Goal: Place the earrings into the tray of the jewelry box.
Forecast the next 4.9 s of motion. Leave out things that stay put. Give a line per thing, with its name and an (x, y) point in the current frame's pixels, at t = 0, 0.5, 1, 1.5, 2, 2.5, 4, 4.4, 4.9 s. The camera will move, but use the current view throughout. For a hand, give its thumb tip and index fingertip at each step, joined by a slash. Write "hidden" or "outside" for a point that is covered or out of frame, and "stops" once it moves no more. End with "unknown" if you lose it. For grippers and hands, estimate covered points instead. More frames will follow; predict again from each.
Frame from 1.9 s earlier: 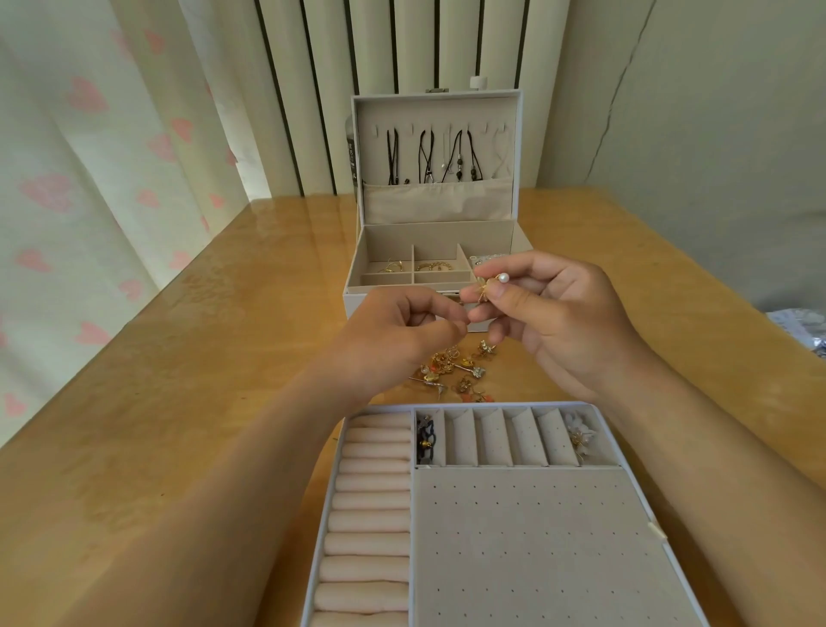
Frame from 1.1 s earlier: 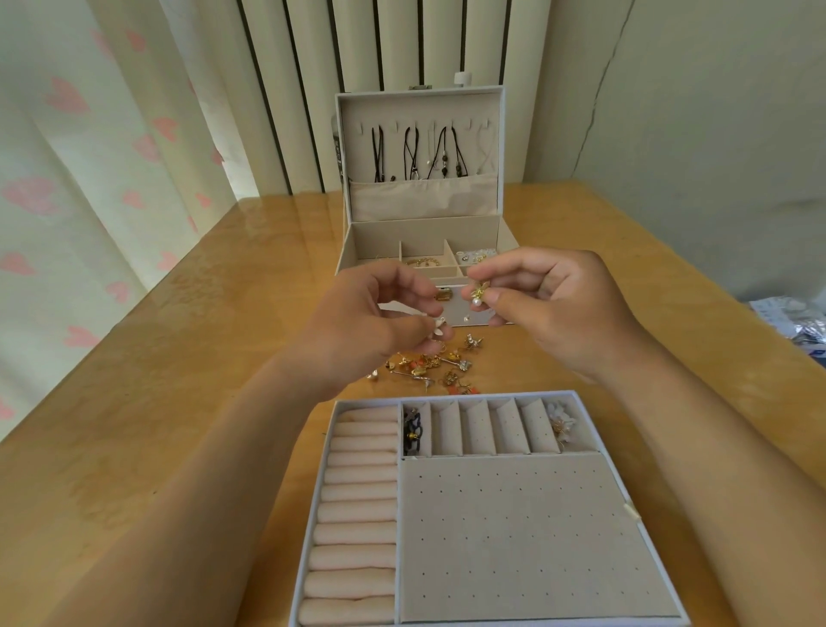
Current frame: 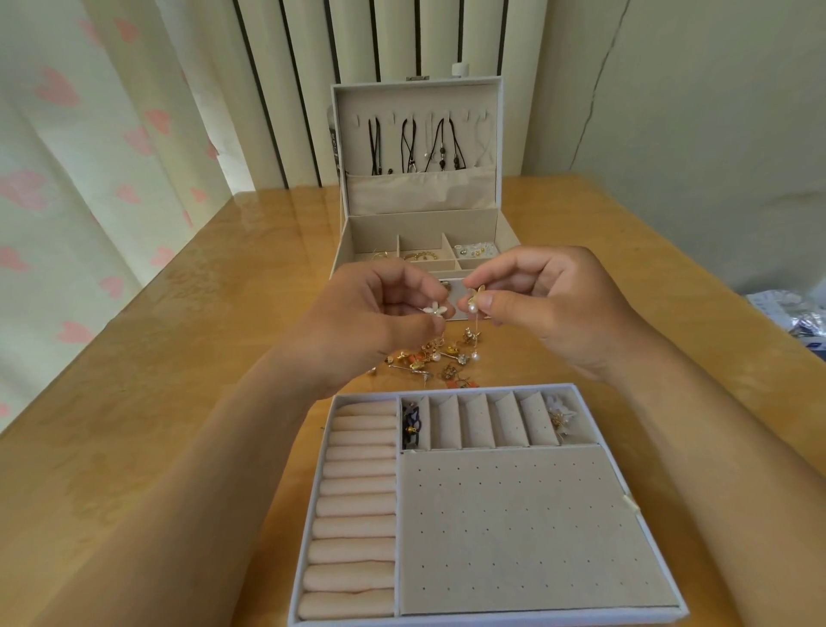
gold pearl drop earring: (474, 306) (492, 302) (575, 334) (701, 428) (764, 475) (718, 486) (585, 486) stops
flower pearl drop earring: (436, 312) (454, 300) (494, 262) (629, 364) (681, 388) (613, 438) (571, 482) (571, 482) (559, 477)
perforated beige tray lid: (527, 524) (527, 524) (527, 524) (527, 524) (553, 525) (475, 492) (443, 495) (450, 501) (450, 505)
left hand: (439, 333)/(441, 305) (448, 307)/(450, 276) (511, 287)/(507, 230) (603, 479)/(619, 484) (616, 469)/(634, 486) (542, 364)/(539, 379) (524, 324)/(485, 345) (532, 329)/(502, 349) (529, 332)/(501, 351)
right hand: (477, 303)/(468, 285) (496, 302)/(479, 297) (488, 261)/(516, 281) (602, 332)/(624, 349) (649, 352)/(686, 379) (595, 406)/(607, 414) (582, 397)/(549, 390) (585, 457)/(563, 469) (579, 451)/(536, 460)

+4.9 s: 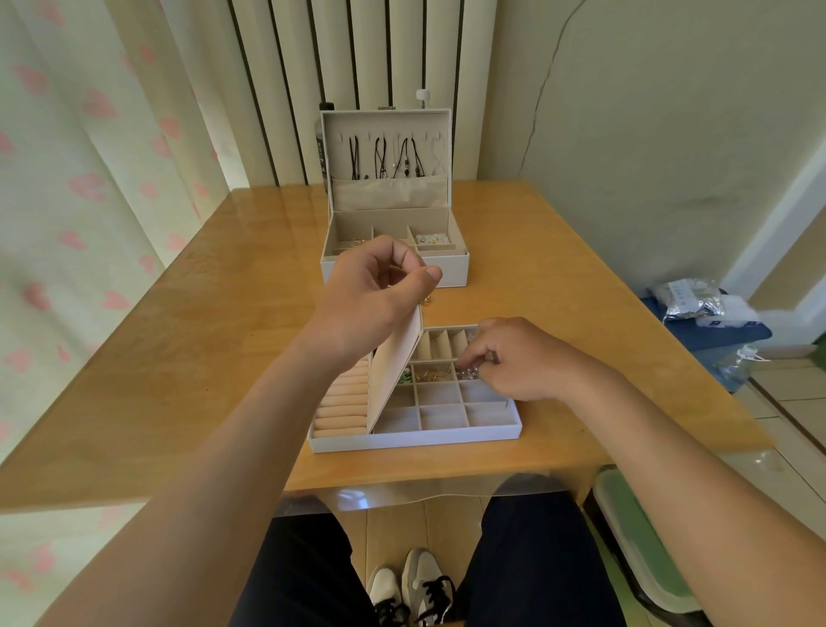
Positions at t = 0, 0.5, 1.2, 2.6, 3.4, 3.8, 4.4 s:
perforated beige tray lid: (394, 361) (394, 361) (427, 373) (443, 395) stops
left hand: (433, 273)/(420, 284) (434, 273)/(423, 284) (468, 298)/(474, 306) (361, 305)/(370, 302) (370, 316)/(378, 308) (370, 308)/(377, 297) (374, 308)/(377, 306)
right hand: (479, 358)/(455, 365) (471, 358)/(460, 360) (521, 322)/(487, 327) (422, 300)/(415, 305) (390, 314)/(392, 318) (419, 294)/(407, 294) (407, 301)/(396, 300)

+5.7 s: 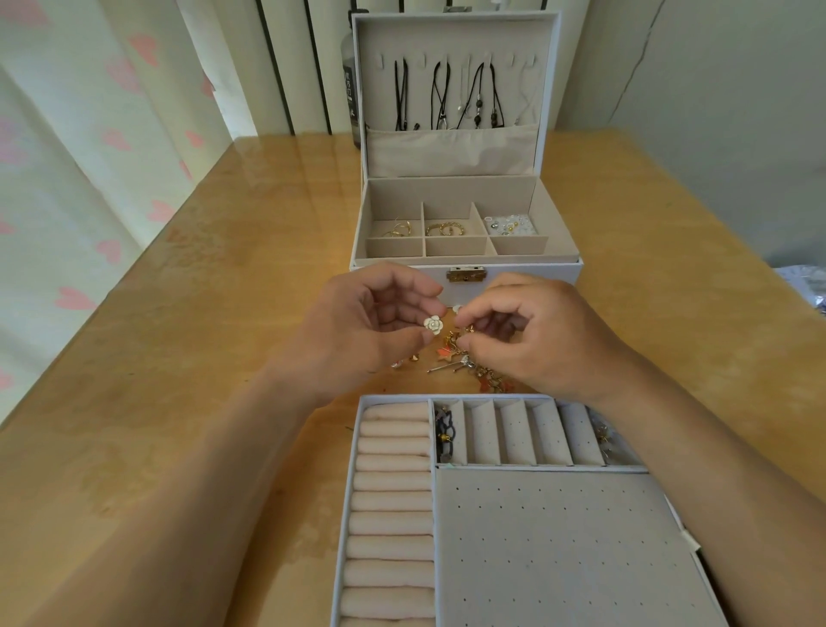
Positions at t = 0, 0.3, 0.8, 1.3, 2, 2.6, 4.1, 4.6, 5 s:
white rose stud earring: (432, 324) (433, 329) (391, 366) (390, 416) stops
white rose stud earring: (462, 331) (459, 339) (423, 391) (414, 412) stops
left hand: (430, 342)/(435, 295) (434, 351)/(432, 313) (388, 371)/(390, 355) (390, 423)/(387, 414) (380, 412)/(384, 410) (377, 416)/(379, 414) (394, 312)/(394, 282) (338, 320)/(356, 321) (376, 346)/(379, 340)
right hand: (459, 342)/(451, 324) (462, 346)/(447, 328) (426, 406)/(422, 390) (422, 422)/(419, 417) (415, 415)/(413, 415) (415, 416)/(419, 414) (538, 302)/(522, 306) (521, 311)/(507, 315) (508, 318)/(495, 320)

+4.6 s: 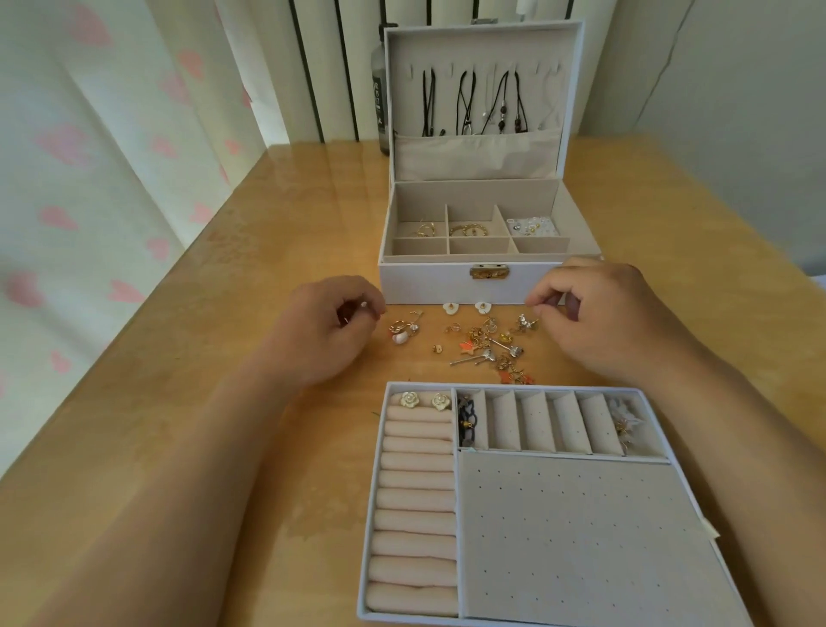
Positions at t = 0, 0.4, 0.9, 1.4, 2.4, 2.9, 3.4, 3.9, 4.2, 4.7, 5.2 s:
large pearl earring: (400, 337) (403, 336) (433, 356) (403, 376) (399, 420) (394, 425) (389, 434) (392, 426) stops
large pearl earring: hidden hidden hidden (448, 376) (442, 409) (440, 418) (455, 424) (446, 423) stops
left hand: (366, 313)/(383, 313) (401, 339)/(404, 333) (434, 353)/(428, 360) (396, 376)/(424, 372) (397, 416)/(410, 400) (397, 427)/(407, 412) (398, 428)/(404, 415) (401, 415)/(407, 413) (402, 423)/(403, 415) (406, 419)/(408, 417) (405, 431)/(408, 422)
right hand: (542, 307)/(528, 311) (529, 314)/(516, 316) (460, 371)/(444, 350) (441, 393)/(453, 377) (438, 415)/(435, 405) (432, 430)/(435, 420) (451, 421)/(438, 416) (438, 420)/(432, 423) (450, 422)/(446, 424) (442, 430)/(438, 435) (439, 434)/(436, 431)

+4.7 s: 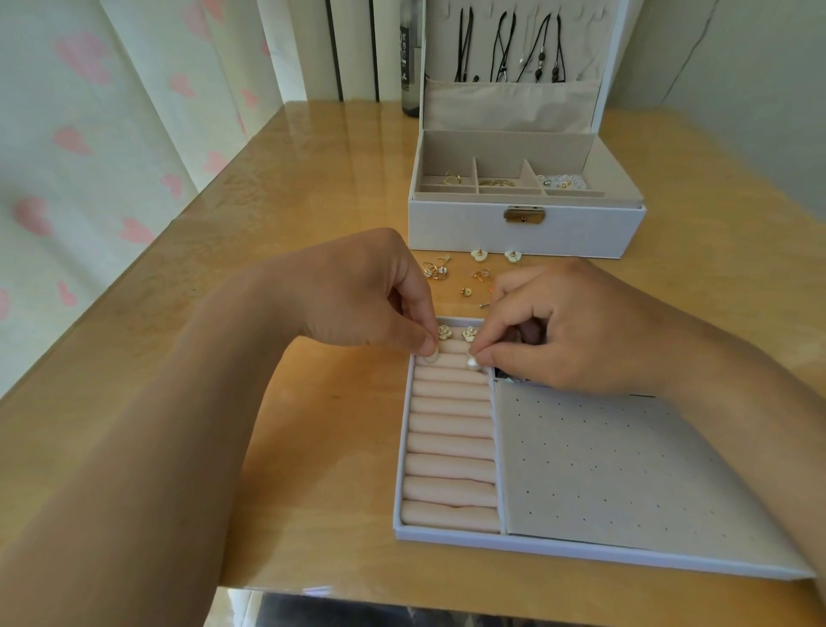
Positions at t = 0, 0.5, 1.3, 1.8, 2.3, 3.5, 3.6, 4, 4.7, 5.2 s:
cream heart stud earring: (479, 255) (479, 255) (479, 255) (481, 254) (483, 253) (455, 253) (453, 253) (452, 261) (445, 367) (436, 381)
cream heart stud earring: (512, 256) (512, 256) (512, 256) (512, 256) (515, 253) (506, 263) (507, 263) (502, 254) (481, 362) (470, 386)
left hand: (440, 348)/(442, 345) (439, 359)/(442, 350) (456, 257)/(472, 244) (470, 264)/(490, 255) (461, 267)/(482, 263) (465, 254)/(462, 255) (462, 263)/(465, 253) (456, 278)/(465, 259) (436, 373)/(445, 358) (435, 385)/(449, 373)
right hand: (478, 360)/(474, 364) (474, 364)/(471, 360) (554, 247)/(526, 239) (536, 262)/(505, 255) (531, 265)/(516, 269) (517, 260)/(501, 261) (517, 260)/(501, 260) (512, 253)/(499, 250) (482, 369)/(470, 356) (468, 392)/(467, 376)

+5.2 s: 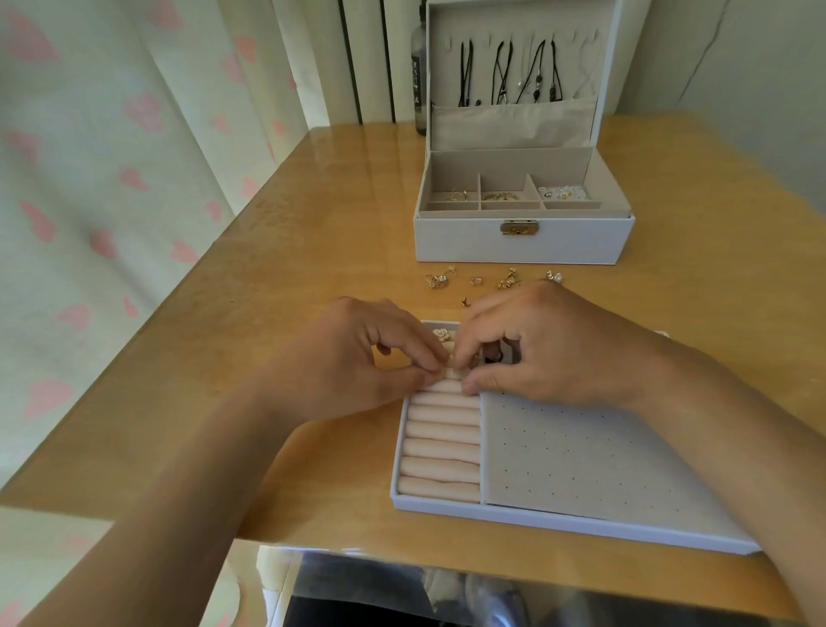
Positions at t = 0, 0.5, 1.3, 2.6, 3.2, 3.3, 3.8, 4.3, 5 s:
small gold earring: (440, 279) (440, 279) (440, 279) (440, 279) (440, 279) (440, 279) (440, 279) (442, 273) (441, 249)
left hand: (431, 381)/(443, 371) (438, 382)/(446, 369) (441, 384)/(446, 371) (434, 376)/(442, 365) (435, 337)/(443, 330) (434, 300)/(443, 295) (433, 271)/(442, 259) (441, 279)/(450, 264) (434, 250)/(440, 233)
right hand: (459, 387)/(458, 373) (460, 374)/(451, 376) (456, 386)/(456, 380) (464, 377)/(454, 375) (474, 338)/(466, 340) (490, 309)/(482, 311) (535, 266)/(527, 269) stops

